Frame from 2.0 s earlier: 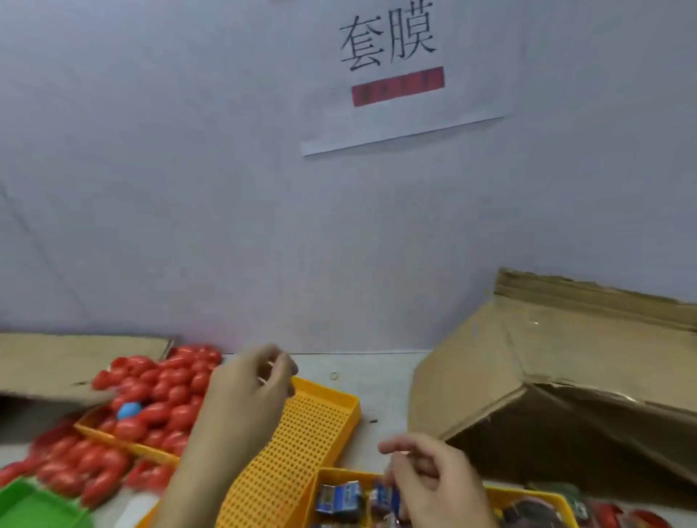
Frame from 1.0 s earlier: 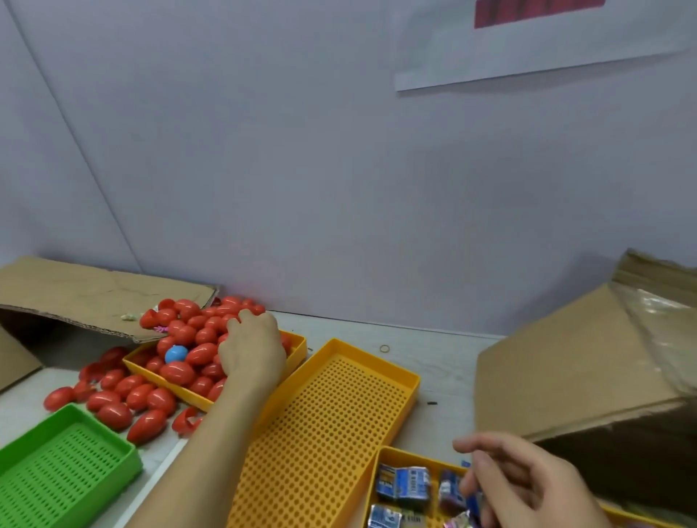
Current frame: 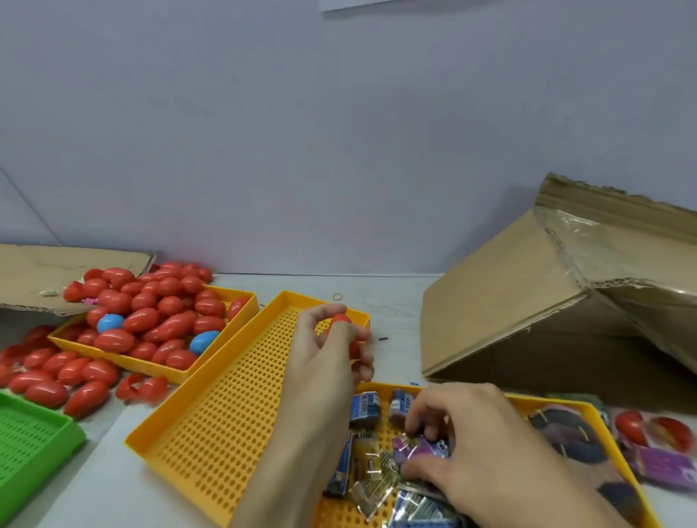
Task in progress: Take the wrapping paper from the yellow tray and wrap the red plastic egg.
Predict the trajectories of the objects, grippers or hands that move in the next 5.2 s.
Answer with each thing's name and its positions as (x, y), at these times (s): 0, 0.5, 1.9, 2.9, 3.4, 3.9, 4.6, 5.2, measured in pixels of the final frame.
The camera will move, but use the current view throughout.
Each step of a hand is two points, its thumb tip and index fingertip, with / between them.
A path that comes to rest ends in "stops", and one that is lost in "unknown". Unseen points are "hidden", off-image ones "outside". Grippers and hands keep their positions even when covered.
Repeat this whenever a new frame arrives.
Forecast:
red plastic egg: (345, 332) (361, 338) (383, 360) (398, 354) (392, 355) (396, 361) (388, 357) (385, 355)
pink printed wrapper sleeve: (417, 450) (411, 414) (438, 361) (434, 355) (428, 341) (431, 350) (431, 361) (429, 359)
left hand: (350, 327)/(350, 305) (361, 320)/(382, 308) (428, 349)/(437, 365) (444, 353)/(439, 335) (431, 328)/(438, 331) (432, 351)/(432, 321) (419, 350)/(427, 328) (418, 346)/(428, 356)
right hand: (386, 465)/(398, 435) (417, 399)/(395, 399) (450, 352)/(431, 358) (447, 350)/(440, 339) (443, 359)/(438, 330) (454, 357)/(432, 339) (451, 357)/(425, 344) (457, 362)/(434, 336)

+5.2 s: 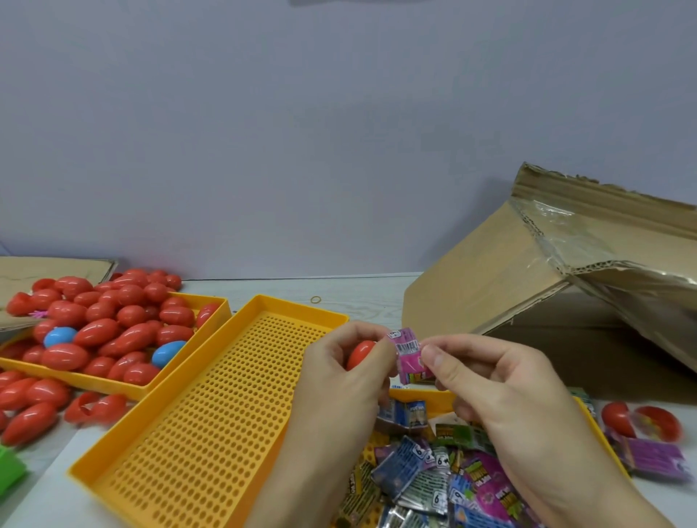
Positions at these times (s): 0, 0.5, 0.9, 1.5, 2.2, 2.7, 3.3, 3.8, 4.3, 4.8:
red plastic egg: (363, 355) (372, 359) (384, 351) (409, 351) (410, 348) (417, 354) (421, 358) (410, 342) (414, 340) (425, 343)
pink printed wrapper sleeve: (409, 356) (419, 355) (453, 337) (444, 337) (433, 338) (439, 338) (438, 349) (425, 329) (428, 327) (427, 338)
left hand: (398, 344)/(408, 354) (411, 345)/(420, 357) (418, 351)/(424, 336) (437, 370)/(434, 332) (439, 348)/(421, 324) (449, 368)/(423, 327) (457, 381)/(436, 326) (446, 355)/(434, 325) (444, 349)/(427, 327) (425, 333)/(418, 335)
right hand: (438, 356)/(414, 331) (438, 348)/(414, 328) (461, 323)/(454, 322) (464, 328)/(454, 304) (438, 338)/(436, 335) (453, 342)/(436, 315) (446, 343)/(433, 332) (430, 347)/(429, 317) (402, 373)/(419, 331) (401, 373)/(411, 326)

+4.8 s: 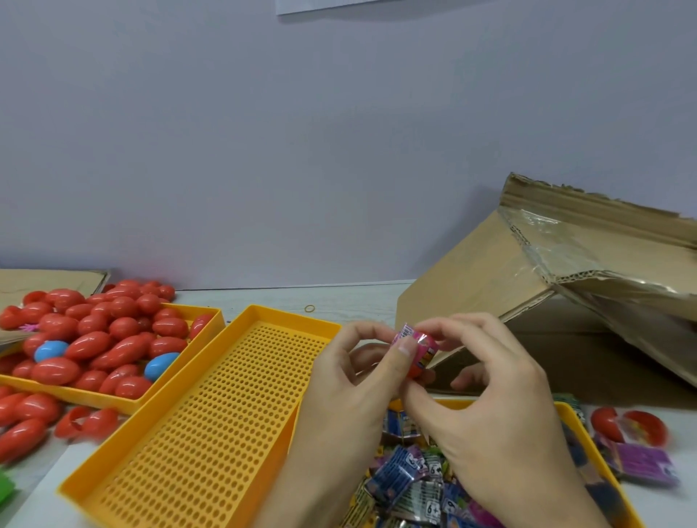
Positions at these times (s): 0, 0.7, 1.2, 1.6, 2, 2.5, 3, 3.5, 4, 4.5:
red plastic egg: (415, 353) (409, 357) (413, 358) (409, 353) (409, 352) (416, 350) (413, 353) (412, 353) (407, 345) (395, 347)
pink printed wrapper sleeve: (417, 348) (409, 354) (414, 358) (405, 354) (406, 354) (416, 353) (413, 350) (412, 351) (409, 340) (395, 348)
left hand: (415, 343)/(409, 345) (384, 324)/(433, 348) (411, 336)/(448, 368) (387, 330)/(432, 361) (382, 326)/(429, 359) (406, 330)/(432, 342) (391, 323)/(434, 347) (392, 332)/(434, 359) (400, 341)/(452, 363) (434, 352)/(390, 340)
right hand: (392, 383)/(401, 336) (386, 392)/(392, 337) (388, 383)/(388, 326) (385, 389)/(393, 328) (386, 393)/(392, 332) (394, 383)/(396, 318) (391, 384)/(399, 317) (390, 381)/(397, 315) (378, 387)/(394, 316) (398, 371)/(381, 333)

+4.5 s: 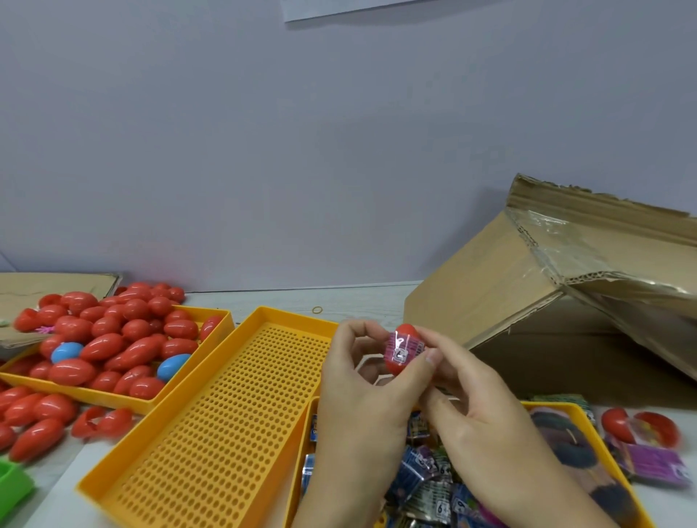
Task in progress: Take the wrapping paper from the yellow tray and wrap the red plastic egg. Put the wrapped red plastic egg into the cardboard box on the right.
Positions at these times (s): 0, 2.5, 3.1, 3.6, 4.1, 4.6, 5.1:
red plastic egg: (404, 348) outside hidden hidden hidden hidden hidden
pink printed wrapper sleeve: (404, 349) outside hidden hidden hidden hidden hidden
red plastic egg: (210, 328) (210, 328) hidden hidden hidden (395, 255) (412, 319)
left hand: (443, 353)/(399, 341) (533, 200)/(544, 195) (264, 315)/(272, 329) (212, 307)/(202, 302) (210, 290)/(201, 299) (377, 237)/(376, 255) (428, 324)/(407, 300)
right hand: (407, 372)/(390, 334) (430, 355)/(415, 341) (409, 379)/(392, 372) (406, 382)/(391, 372) (407, 381)/(393, 368) (412, 357)/(399, 349) (418, 341)/(418, 336)

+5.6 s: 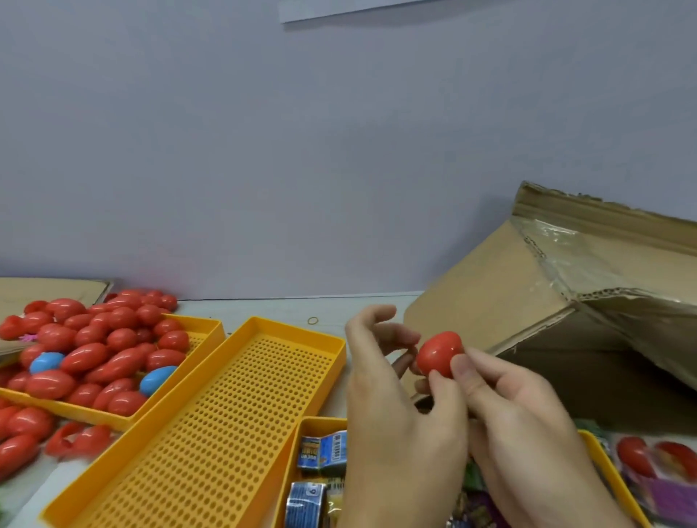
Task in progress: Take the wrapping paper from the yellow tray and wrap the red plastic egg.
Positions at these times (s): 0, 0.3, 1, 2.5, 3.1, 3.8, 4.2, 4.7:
red plastic egg: (439, 354) (449, 345) (401, 366) (379, 377) (341, 365) (329, 365) (327, 352) (336, 355)
blue printed wrapper sleeve: (399, 504) (399, 504) (399, 504) (399, 504) (399, 504) (399, 504) (387, 521) (404, 516)
left hand: (459, 366)/(425, 311) (465, 351)/(474, 335) (439, 374)/(426, 333) (389, 337)/(405, 336) (342, 343)/(374, 341) (374, 351)/(349, 331) (327, 331)/(340, 329) (328, 336)/(349, 336)
right hand: (449, 367)/(413, 353) (453, 356)/(418, 333) (426, 354)/(393, 350) (426, 378)/(409, 348) (434, 362)/(414, 352) (389, 429)/(365, 433) (358, 510)/(365, 497) (363, 518)/(354, 505)

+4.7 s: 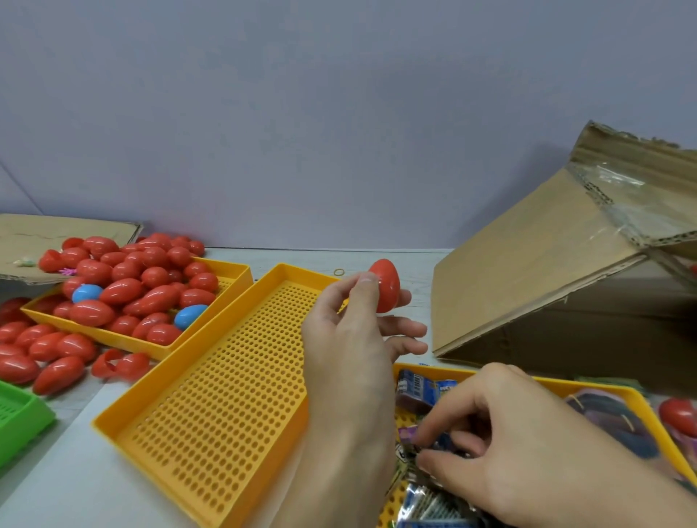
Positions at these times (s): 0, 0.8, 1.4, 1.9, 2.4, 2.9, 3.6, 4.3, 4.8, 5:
red plastic egg: (383, 285) (382, 287) (376, 308) (401, 324) (383, 311) (403, 314) (404, 311) (395, 309) (399, 312) (397, 316)
blue printed wrapper sleeve: (438, 450) (429, 435) (448, 373) (458, 326) (434, 308) (452, 318) (452, 326) (471, 315) stops
left hand: (367, 275)/(387, 278) (373, 276)/(389, 282) (363, 297)/(393, 285) (458, 328)/(434, 331) (456, 311)/(418, 306) (480, 332)/(444, 310) (476, 333)/(442, 304) (460, 306)/(437, 301) (468, 309)/(435, 305) (463, 316)/(433, 312)
right hand: (399, 447)/(389, 436) (408, 491)/(410, 439) (465, 345)/(432, 329) (478, 332)/(462, 313) (472, 316)/(462, 317) (466, 320)/(476, 278) (462, 336)/(451, 320) (475, 304)/(464, 334) (495, 307)/(461, 314) (487, 310)/(465, 306)

